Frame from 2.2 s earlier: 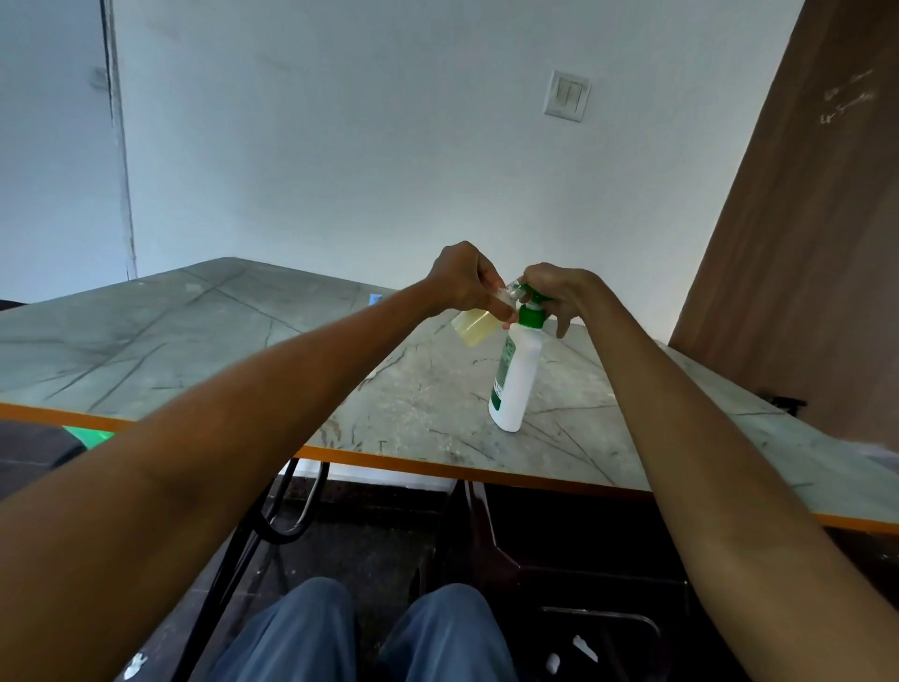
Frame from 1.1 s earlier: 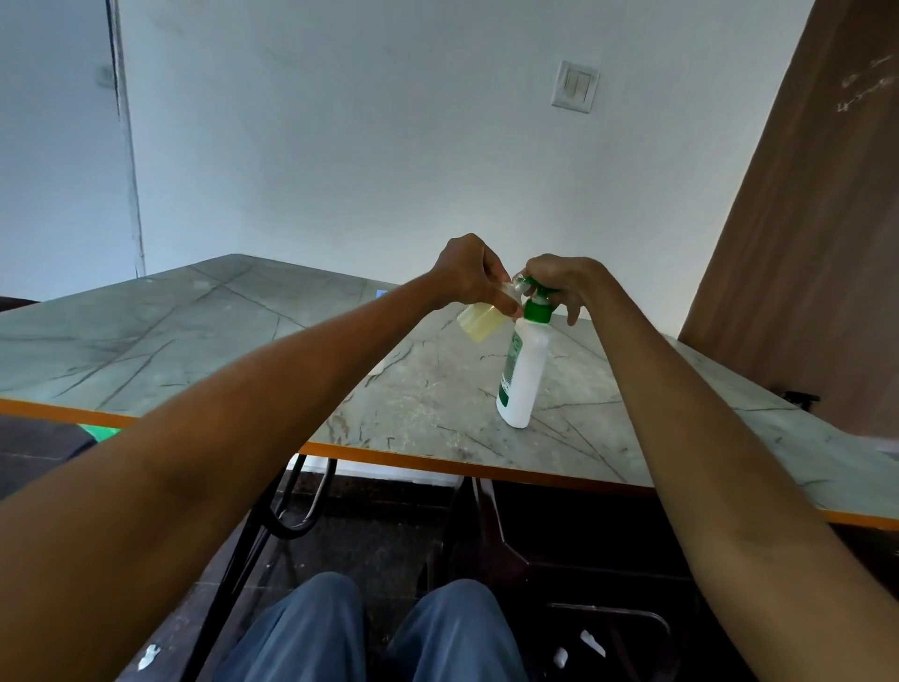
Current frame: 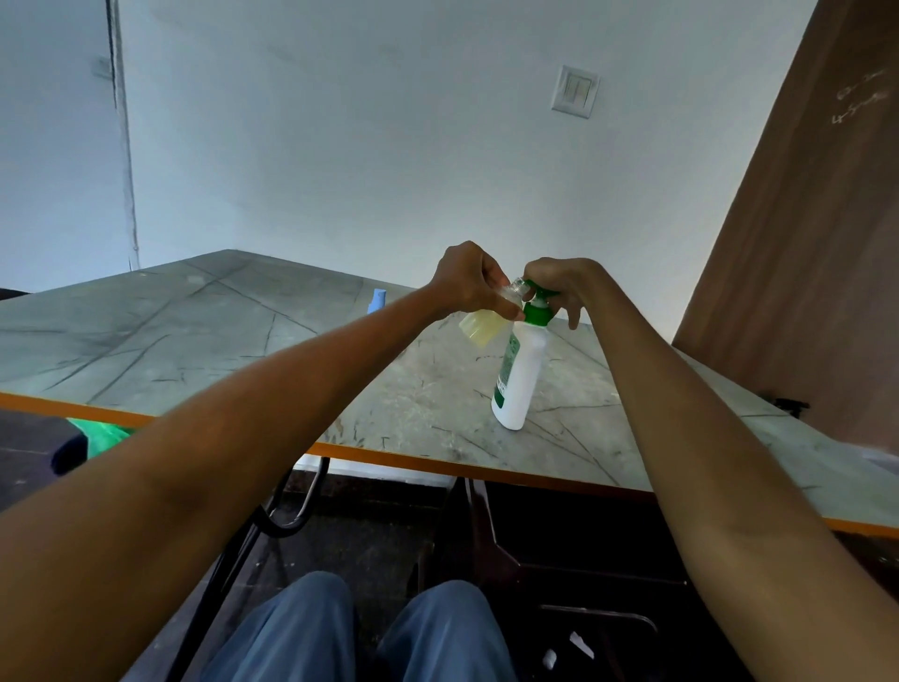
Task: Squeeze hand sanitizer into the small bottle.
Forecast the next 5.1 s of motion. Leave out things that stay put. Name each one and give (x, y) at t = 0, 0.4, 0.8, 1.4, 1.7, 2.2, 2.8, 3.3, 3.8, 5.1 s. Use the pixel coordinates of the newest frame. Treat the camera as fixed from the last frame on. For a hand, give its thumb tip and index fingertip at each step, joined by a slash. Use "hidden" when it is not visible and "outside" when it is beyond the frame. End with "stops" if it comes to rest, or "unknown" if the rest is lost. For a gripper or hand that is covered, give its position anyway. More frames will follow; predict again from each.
small bottle of yellow liquid: (487, 321) (487, 322) (487, 326) (485, 326) (490, 321) (489, 323) (489, 328) (489, 327) (491, 324) (460, 380)
left hand: (523, 311)/(506, 290) (522, 312)/(504, 293) (523, 316)/(504, 296) (523, 315)/(504, 295) (525, 311)/(508, 293) (523, 313)/(504, 293) (522, 316)/(504, 297) (523, 314)/(503, 296) (525, 313)/(505, 294) (488, 368)/(452, 329)
right hand: (536, 285)/(527, 303) (533, 287)/(526, 304) (528, 289)/(525, 308) (531, 289)/(526, 303) (532, 285)/(520, 305) (531, 286)/(522, 307) (532, 291)/(526, 310) (533, 290)/(525, 308) (535, 286)/(523, 304) (568, 358)/(564, 351)

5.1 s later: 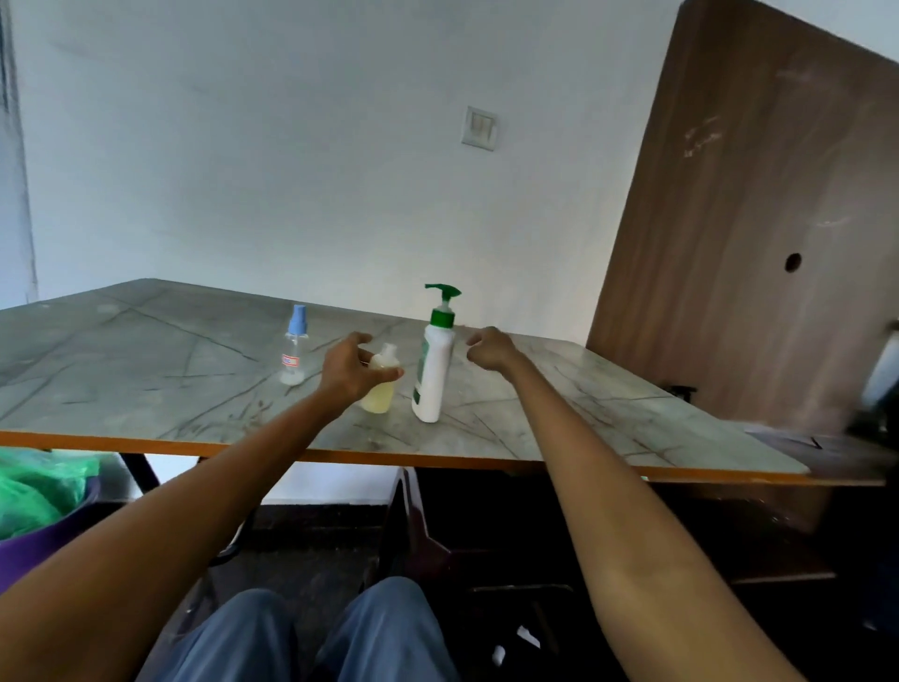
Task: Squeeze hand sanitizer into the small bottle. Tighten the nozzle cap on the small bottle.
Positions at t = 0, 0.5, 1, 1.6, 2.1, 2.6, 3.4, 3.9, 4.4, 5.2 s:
small bottle of yellow liquid: (379, 382) (379, 382) (379, 383) (341, 381) (321, 377) stops
white spray nozzle cap: hidden (560, 411) (561, 370) (408, 230) (371, 273) (337, 316) (325, 334) stops
left hand: (402, 369)/(370, 337) (394, 390)/(369, 381) (393, 392)/(369, 381) (353, 389)/(329, 381) (333, 387)/(309, 379) stops
right hand: (474, 355)/(473, 351) (559, 399)/(571, 399) (559, 370)/(569, 367) (402, 237)/(404, 221) (373, 273)/(364, 263) (341, 322)/(330, 307) (322, 335)/(317, 320) (319, 333)/(316, 307) (326, 340)/(313, 292) (327, 340)/(312, 297)

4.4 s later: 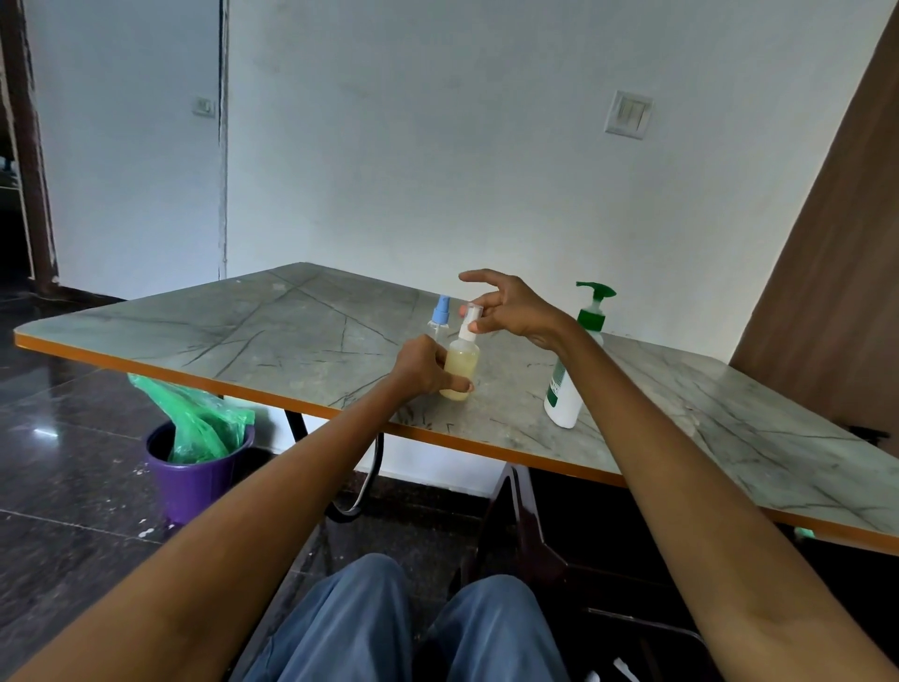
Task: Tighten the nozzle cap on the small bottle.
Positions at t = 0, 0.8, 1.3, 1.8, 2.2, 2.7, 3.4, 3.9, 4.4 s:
small bottle of yellow liquid: (459, 368) (460, 368) (459, 368) (459, 370) (460, 369) (460, 368) (446, 359) (365, 335) (355, 324)
white spray nozzle cap: (469, 322) (470, 323) (470, 322) (470, 323) (470, 323) (470, 324) (456, 314) (376, 290) (357, 281)
left hand: (469, 379)/(444, 365) (468, 379)/(444, 364) (469, 378)/(446, 364) (470, 381)/(447, 369) (470, 380)/(448, 369) (469, 380)/(448, 365) (456, 368)/(434, 359) (378, 349)/(354, 337) (366, 335)/(344, 325)
right hand: (471, 331)/(462, 283) (472, 332)/(460, 288) (471, 338)/(462, 287) (473, 333)/(473, 286) (468, 334)/(468, 290) (463, 336)/(471, 303) (450, 327)/(455, 294) (368, 304)/(374, 277) (352, 292)/(362, 265)

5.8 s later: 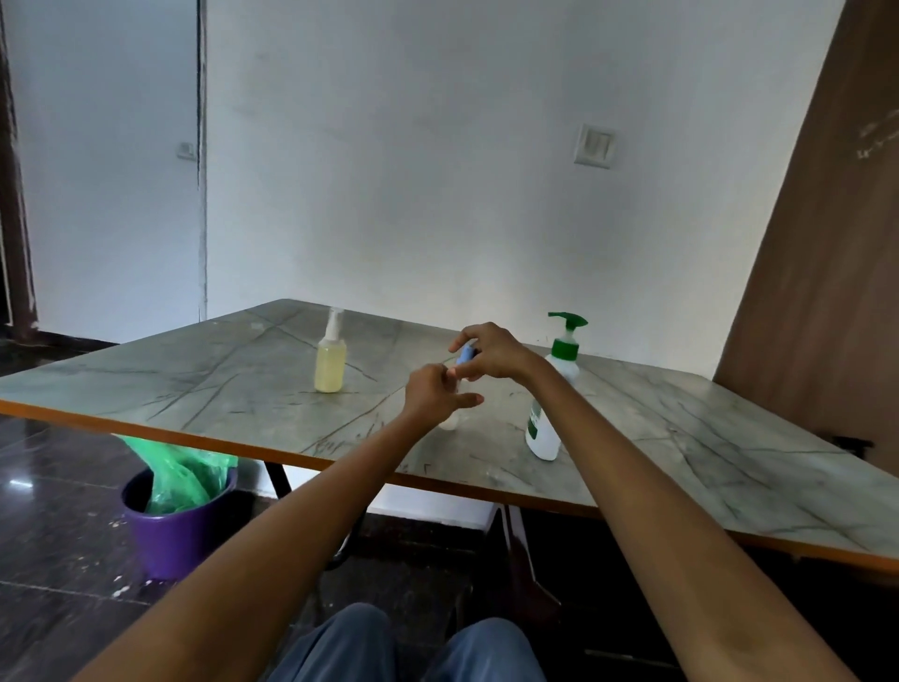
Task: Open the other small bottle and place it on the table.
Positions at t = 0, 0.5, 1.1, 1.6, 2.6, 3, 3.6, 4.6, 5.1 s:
small clear bottle with pink label: (452, 402) (447, 404) (445, 405) (445, 406) (445, 405) (449, 405) (449, 400) (480, 400) (480, 401)
blue spray nozzle cap: (465, 354) (456, 356) (454, 359) (455, 356) (456, 354) (464, 357) (530, 281) (691, 458) (690, 459)
left hand: (482, 393)/(459, 390) (471, 396)/(454, 395) (469, 395)/(452, 393) (470, 395)/(456, 397) (471, 396)/(456, 395) (474, 395)/(458, 394) (473, 396)/(452, 390) (498, 397)/(478, 391) (497, 397)/(477, 391)
right hand: (448, 373)/(453, 352) (451, 374)/(442, 350) (441, 364)/(441, 337) (451, 368)/(443, 340) (452, 366)/(445, 337) (457, 365)/(451, 339) (525, 286)/(525, 260) (676, 440)/(681, 413) (678, 437)/(683, 413)

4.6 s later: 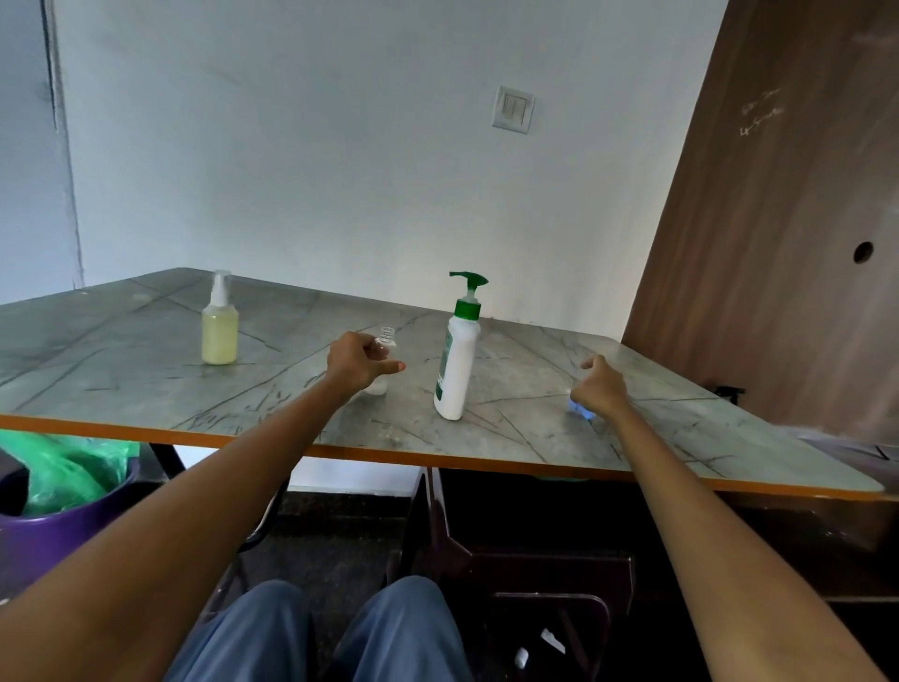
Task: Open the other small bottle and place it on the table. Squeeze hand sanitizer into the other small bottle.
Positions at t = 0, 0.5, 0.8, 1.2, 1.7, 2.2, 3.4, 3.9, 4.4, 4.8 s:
small clear bottle with pink label: (379, 363) (380, 364) (379, 364) (391, 339) (435, 289) (430, 293) (436, 292) (437, 292) (435, 290) (418, 307)
blue spray nozzle cap: (582, 408) (579, 408) (565, 394) stops
left hand: (404, 361)/(386, 356) (403, 361)/(384, 356) (401, 362)/(383, 359) (413, 353)/(396, 347) (453, 301)/(438, 276) (446, 308)/(437, 281) (452, 313)/(436, 292) (455, 311)/(440, 292) (457, 303)/(439, 288) (457, 304)/(437, 312)
right hand: (576, 394)/(582, 369) (578, 391)/(583, 369) (556, 358)/(565, 342) (482, 283)/(481, 257) (474, 296)/(468, 266) (474, 278)/(458, 278) (472, 286)/(460, 282) (472, 292)/(462, 282) (472, 280)/(459, 277) (473, 282)/(459, 277)

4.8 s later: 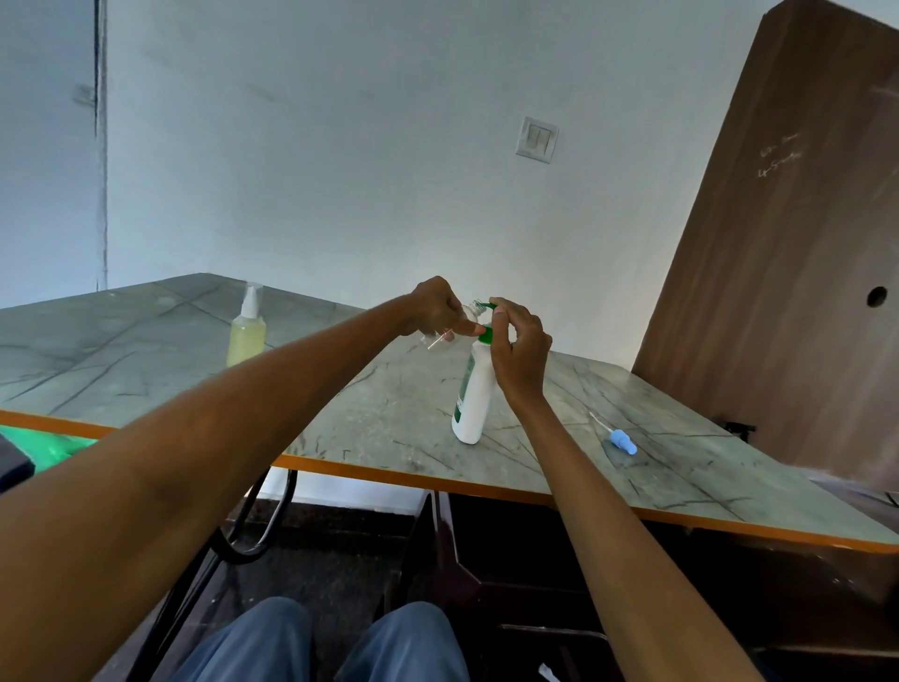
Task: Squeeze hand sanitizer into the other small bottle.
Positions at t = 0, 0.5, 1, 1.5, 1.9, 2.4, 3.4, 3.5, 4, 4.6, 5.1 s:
blue spray nozzle cap: (622, 442) (622, 442) (622, 442) (622, 442) (652, 447) (670, 450) (581, 436) (580, 437) (577, 434) (577, 434) hidden
right hand: (501, 309)/(486, 304) (503, 312)/(489, 304) (505, 307)/(489, 301) (613, 374)/(619, 367) (668, 434)/(670, 442) (659, 447)/(664, 450) (585, 422)/(590, 423) (585, 425)/(589, 426) (571, 407)/(577, 412) (578, 373)/(574, 373) (504, 298)/(489, 293)

